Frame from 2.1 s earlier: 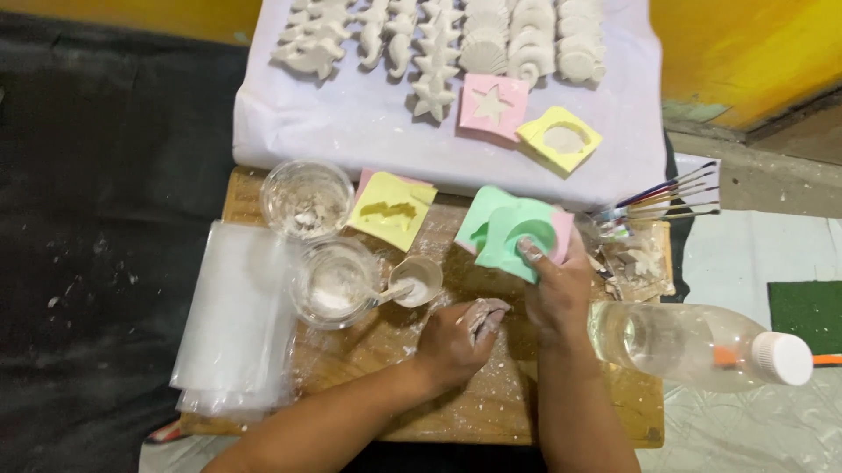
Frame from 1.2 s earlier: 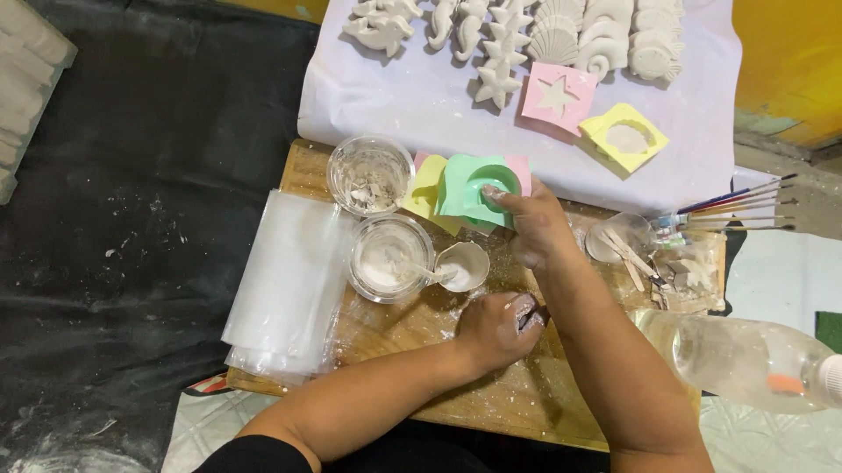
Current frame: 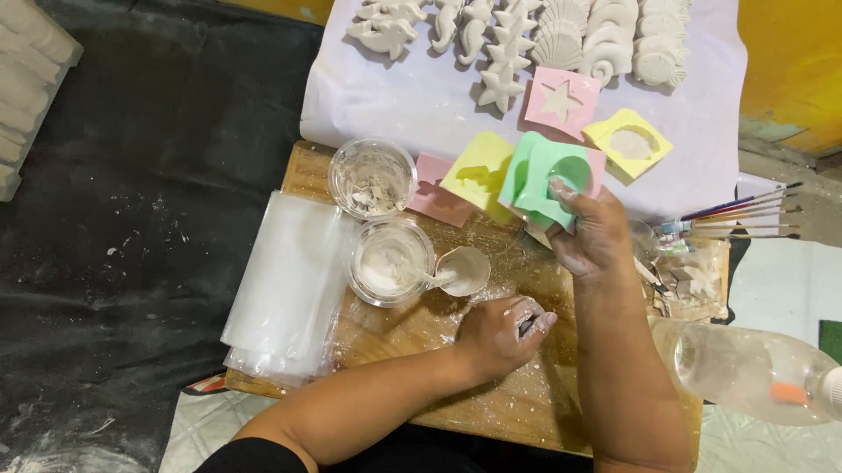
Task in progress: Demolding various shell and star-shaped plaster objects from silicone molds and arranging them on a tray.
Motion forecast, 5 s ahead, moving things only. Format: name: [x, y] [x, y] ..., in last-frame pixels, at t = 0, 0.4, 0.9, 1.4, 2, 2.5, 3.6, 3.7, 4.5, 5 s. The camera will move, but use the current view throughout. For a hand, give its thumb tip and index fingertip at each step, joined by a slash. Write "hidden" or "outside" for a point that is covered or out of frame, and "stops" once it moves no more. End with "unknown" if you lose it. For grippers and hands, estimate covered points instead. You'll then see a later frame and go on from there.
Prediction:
stack of green and pink silicone molds: [551, 180] [593, 216] [573, 272] [529, 279] [533, 272] [524, 285] [490, 287] [490, 286] [571, 231] [450, 194]
yellow silicone mold: [479, 175] [515, 212] [508, 283] [516, 247] [483, 262] [514, 245] [466, 255] [468, 250] [514, 210] [495, 211]
pink fish silicone mold: [438, 191] [438, 191] [438, 191] [438, 191] [438, 191] [438, 191] [571, 282] [563, 306] [534, 317] [534, 317]
left hand: [544, 321]/[533, 325] [551, 317]/[516, 252] [547, 313]/[543, 275] [579, 311]/[565, 293] [543, 316]/[558, 271] [524, 311]/[533, 308] [524, 313]/[544, 300] [525, 313]/[544, 300] [564, 350]/[552, 307] [565, 373]/[558, 354]
right hand: [557, 186]/[561, 167] [587, 224]/[588, 195] [596, 258]/[592, 249] [537, 278]/[547, 253] [547, 273]/[540, 233] [548, 328]/[559, 192] [577, 302]/[567, 317] [561, 310]/[566, 336] [576, 242]/[591, 198] [467, 186]/[500, 168]

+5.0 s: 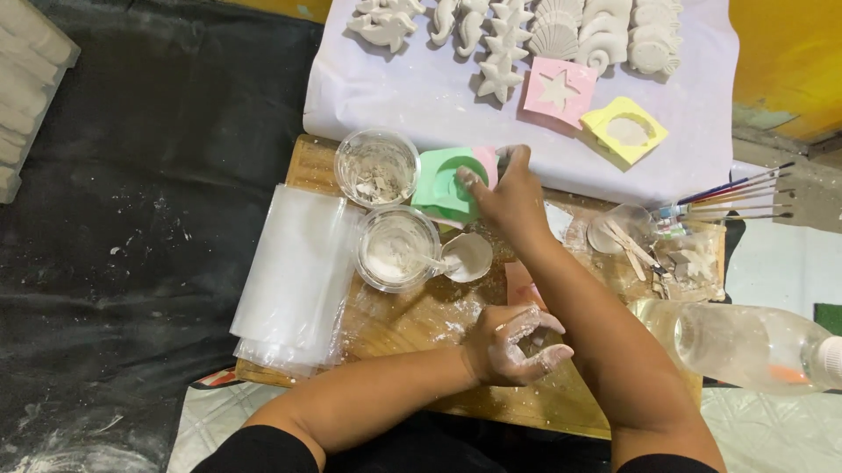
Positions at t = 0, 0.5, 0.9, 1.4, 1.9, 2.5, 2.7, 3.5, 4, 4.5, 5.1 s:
pink fish silicone mold: [524, 285] [524, 285] [581, 304] [569, 308] [567, 307] [589, 291] stops
clear plastic water bottle: [743, 346] [743, 346] [743, 346] [743, 346] [743, 346] [743, 346] [743, 346] [699, 361] [640, 361] [629, 351] [620, 325]
white bottle cap: [831, 363] [831, 363] [831, 363] [831, 363] [831, 363] [831, 363] [831, 363] [769, 344] [691, 372] [646, 345] [596, 297]
small mixing cup: [466, 258] [466, 258] [466, 258] [466, 258] [466, 258] [466, 258] [471, 257] [520, 272] stops
small dark-handled stirring tool: [438, 267] [438, 267] [438, 267] [438, 267] [438, 267] [438, 267] [448, 260] [515, 274] stops
left hand: [568, 351]/[561, 333] [564, 355]/[561, 328] [571, 326]/[555, 308] [552, 328]/[555, 309] [542, 337]/[549, 306] [487, 321]/[436, 279] [490, 300]/[444, 271] [566, 369]/[574, 331] [701, 422]/[648, 350] [687, 382]/[600, 338] [644, 312]/[559, 305]
right hand: [468, 174]/[500, 156] [474, 164]/[505, 147] [642, 256]/[636, 288] [632, 360]/[641, 359] [562, 309]/[574, 303] [596, 326]/[617, 319] [666, 389]/[706, 411] [654, 399]/[749, 336] [615, 414]/[672, 314] [603, 404]/[651, 307] [601, 363]/[668, 302]

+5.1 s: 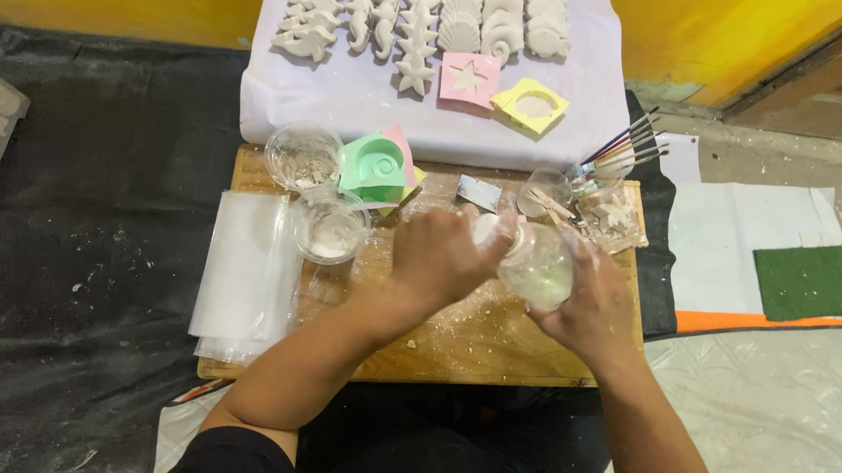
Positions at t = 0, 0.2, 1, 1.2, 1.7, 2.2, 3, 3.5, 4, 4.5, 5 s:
clear plastic water bottle: [535, 267] [538, 261] [533, 265] [534, 264] [534, 263] [533, 262] [542, 261] [550, 268] [548, 277] [546, 310] [549, 364]
white bottle cap: [488, 230] [441, 246] [405, 253] [406, 252] [408, 251] [405, 248] [524, 225] [543, 235] [549, 249] [544, 283] [582, 295]
left hand: [516, 229]/[467, 247] [481, 249]/[458, 263] [395, 256]/[411, 266] [399, 250]/[400, 249] [402, 253]/[411, 250] [403, 254]/[408, 256] [551, 253]/[513, 223] [570, 266]/[529, 223] [557, 267]/[520, 238] [556, 306]/[539, 272] [599, 370]/[585, 305]
right hand: [525, 304]/[562, 234] [538, 305]/[560, 226] [533, 301]/[536, 228] [527, 300]/[537, 230] [526, 298]/[538, 228] [532, 297]/[537, 224] [513, 294]/[577, 236] [516, 285]/[592, 246] [518, 299]/[585, 248] [519, 310]/[584, 253] [541, 317]/[597, 241]

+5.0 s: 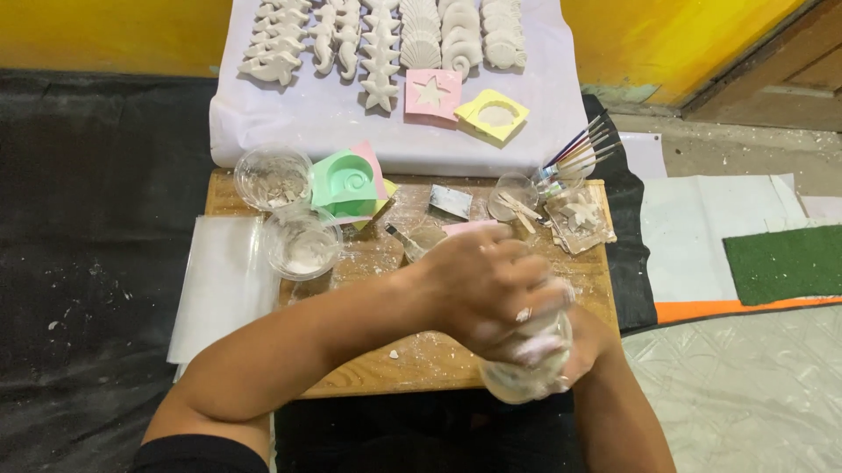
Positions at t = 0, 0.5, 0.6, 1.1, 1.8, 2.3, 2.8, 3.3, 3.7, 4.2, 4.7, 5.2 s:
clear plastic water bottle: [526, 357] [546, 320] [588, 299] [620, 268] [571, 268] stops
white bottle cap: [545, 286] [580, 295] [648, 265] [693, 253] [666, 256] stops
clear cup of plaster powder: [303, 244] [303, 244] [303, 244] [303, 244] [298, 247] [337, 267] [370, 273] [374, 271] [381, 271] [385, 275] [388, 275] [383, 270]
clear plastic spoon: hidden hidden hidden hidden [332, 249] [360, 265] [360, 272] [368, 267] [391, 261] [392, 277] [390, 275] [408, 265]
left hand: [561, 353]/[547, 295] [546, 333]/[565, 249] [516, 307]/[525, 234] [421, 292]/[411, 266] [347, 265]/[260, 257] [349, 267]/[314, 246] [361, 289]/[339, 253] [369, 288]/[337, 253] [372, 289]/[343, 258] [378, 291]/[338, 261] [369, 293]/[351, 257] [382, 297]/[352, 258]
right hand: [515, 313]/[560, 236] [566, 342]/[588, 244] [585, 349]/[599, 247] [584, 279]/[671, 265] [360, 271]/[387, 266] [380, 266]/[392, 267] [384, 277]/[374, 279] [393, 272]/[383, 275] [413, 265]/[408, 260] [418, 287]/[411, 281] [417, 282]/[412, 276] [445, 267]/[437, 258]

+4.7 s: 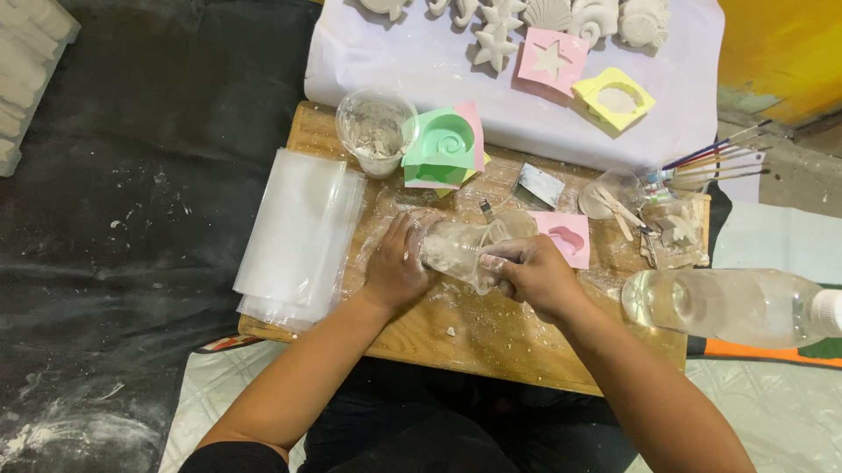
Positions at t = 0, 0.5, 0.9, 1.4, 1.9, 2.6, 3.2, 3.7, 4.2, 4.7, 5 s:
clear cup of plaster powder: [463, 251] [461, 245] [461, 242] [457, 238] [452, 236] [447, 237] [451, 248] [460, 251] [456, 250] [426, 223] [410, 218]
clear plastic spoon: [466, 252] [493, 247] [492, 246] [538, 233] [551, 233] [541, 242] [488, 256] [480, 258] [486, 254] [547, 229] [554, 237]
left hand: [437, 265]/[428, 223] [453, 273]/[429, 225] [458, 273]/[431, 216] [447, 274]/[423, 222] [443, 276]/[414, 227] [444, 273]/[410, 226] [449, 265]/[405, 228] [445, 279]/[426, 230] [437, 273]/[422, 231] [441, 251]/[387, 215] [441, 235]/[377, 206]
right hand: [491, 265]/[485, 256] [530, 258]/[522, 245] [537, 257]/[531, 246] [592, 251]/[583, 241] [587, 250]/[584, 239] [569, 275]/[561, 264] [528, 275]/[520, 268] [504, 277]/[494, 265] [522, 259]/[520, 247] [584, 259]/[583, 251] [583, 273]/[570, 260]

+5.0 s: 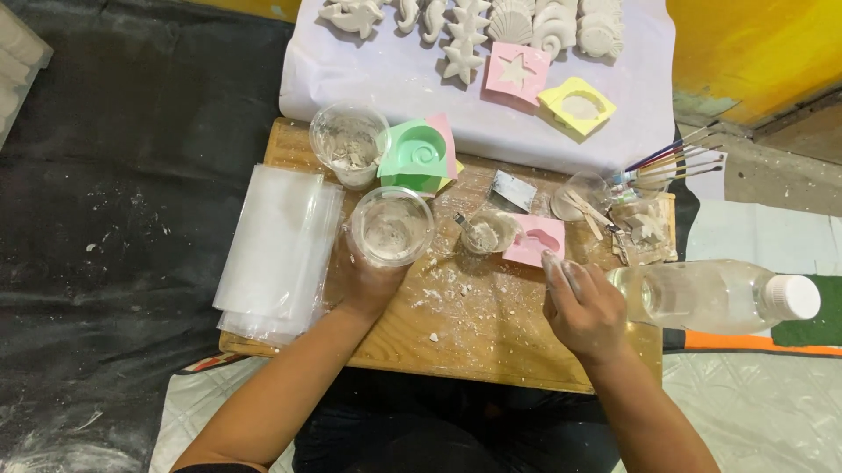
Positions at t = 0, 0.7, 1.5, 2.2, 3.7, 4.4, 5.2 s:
clear cup of plaster powder: [391, 227] [374, 218] stops
small dark-handled stirring tool: [464, 225] [464, 225] [496, 217] [512, 231] [488, 225] [516, 229] [511, 232]
left hand: [421, 242]/[357, 216] [396, 227]/[339, 208] [500, 263]/[483, 205] [479, 258]/[474, 216] [469, 252]/[477, 217] [482, 263]/[476, 222] [480, 265]/[479, 224]
right hand: [557, 272]/[545, 260] [497, 192]/[491, 176] [494, 224]/[495, 217] [517, 233]/[520, 235] [482, 223]/[488, 231] [515, 229]/[518, 234] [501, 229]/[504, 231]

